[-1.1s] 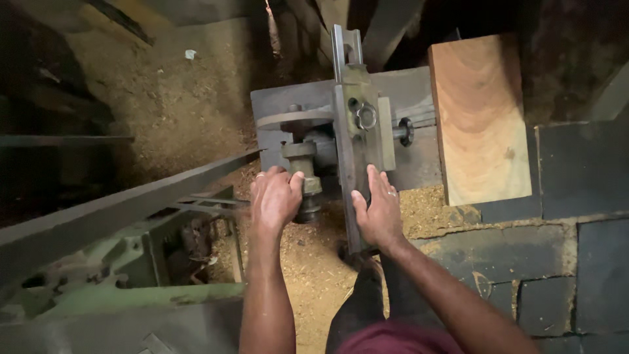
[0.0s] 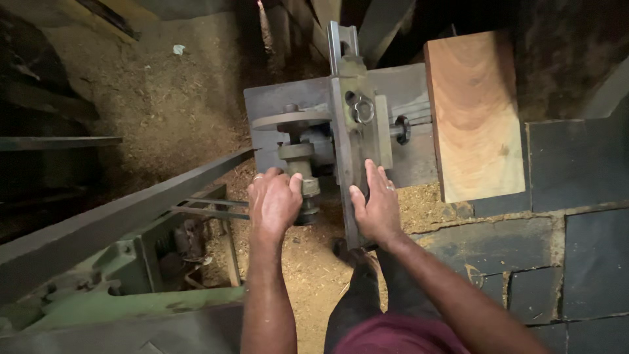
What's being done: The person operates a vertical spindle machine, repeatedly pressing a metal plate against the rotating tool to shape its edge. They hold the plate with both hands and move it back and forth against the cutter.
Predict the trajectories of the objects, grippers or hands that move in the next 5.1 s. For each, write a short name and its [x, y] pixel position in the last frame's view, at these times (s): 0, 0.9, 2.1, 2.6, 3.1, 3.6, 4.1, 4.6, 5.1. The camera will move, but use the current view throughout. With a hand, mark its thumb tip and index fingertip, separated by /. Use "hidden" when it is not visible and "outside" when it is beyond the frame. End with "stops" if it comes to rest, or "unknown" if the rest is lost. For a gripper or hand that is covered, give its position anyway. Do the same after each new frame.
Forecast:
sliding metal carriage with clamped plate: [358, 149] [360, 145] hidden [394, 141] [384, 133] [382, 126] [382, 119] [382, 114] [382, 111]
right hand: [353, 190]/[370, 161] [359, 186]/[375, 158] [425, 225]/[435, 212] [390, 177]/[408, 151] [380, 168]/[398, 139] [380, 163]/[398, 132] [379, 157]/[399, 127] [379, 152]/[400, 121] [379, 147]/[398, 118]

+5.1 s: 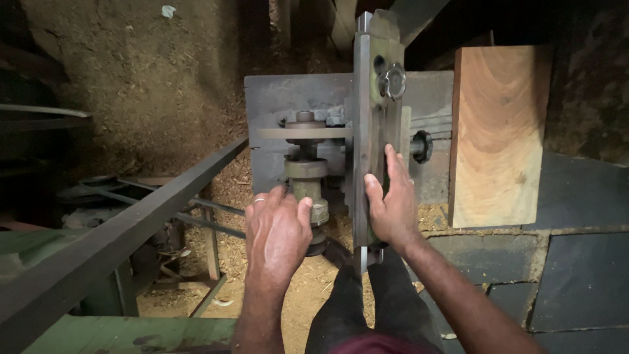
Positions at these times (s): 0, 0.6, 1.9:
sliding metal carriage with clamped plate: [376, 137] [376, 129] [376, 116]
right hand: [370, 178]/[393, 146] [370, 171]/[393, 139] [370, 158]/[394, 127]

